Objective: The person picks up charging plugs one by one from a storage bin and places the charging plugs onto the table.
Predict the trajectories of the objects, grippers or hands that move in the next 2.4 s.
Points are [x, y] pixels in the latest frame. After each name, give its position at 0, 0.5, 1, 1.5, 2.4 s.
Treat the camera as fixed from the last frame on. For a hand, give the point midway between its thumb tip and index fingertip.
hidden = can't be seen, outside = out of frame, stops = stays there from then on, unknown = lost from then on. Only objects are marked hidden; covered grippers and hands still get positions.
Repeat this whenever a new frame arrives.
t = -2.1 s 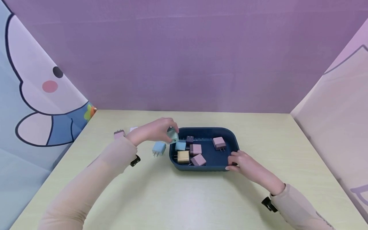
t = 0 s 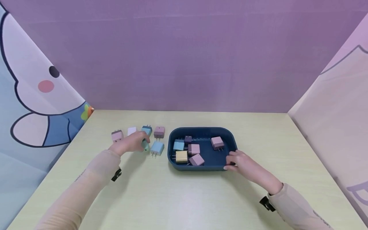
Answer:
left hand: [144, 146] [144, 148] [143, 149] [143, 149] [156, 136]

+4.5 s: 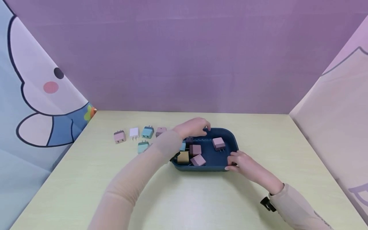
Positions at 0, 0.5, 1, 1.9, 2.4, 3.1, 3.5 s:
pink charging plug: [219, 143] [219, 143] [219, 143] [219, 146] [218, 146] [213, 142] [208, 136]

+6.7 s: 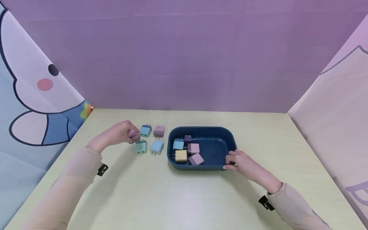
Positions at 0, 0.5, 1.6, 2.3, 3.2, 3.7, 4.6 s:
pink charging plug: [134, 136] [129, 140] [127, 145] [128, 147] [128, 147] [128, 147] hidden
left hand: [134, 137] [128, 141] [126, 147] [128, 148] [132, 141] [142, 137] [164, 129]

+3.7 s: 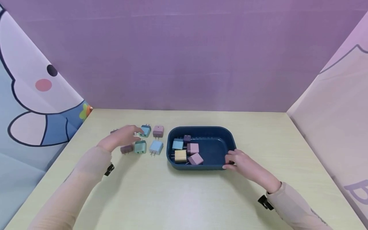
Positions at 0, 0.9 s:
left hand: [141, 137] [164, 129]

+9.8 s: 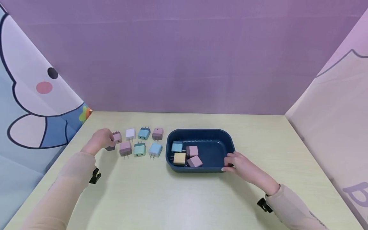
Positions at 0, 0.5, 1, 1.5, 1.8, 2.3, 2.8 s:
left hand: [111, 144] [112, 146] [112, 148] [115, 148] [114, 148] [114, 148] [119, 138]

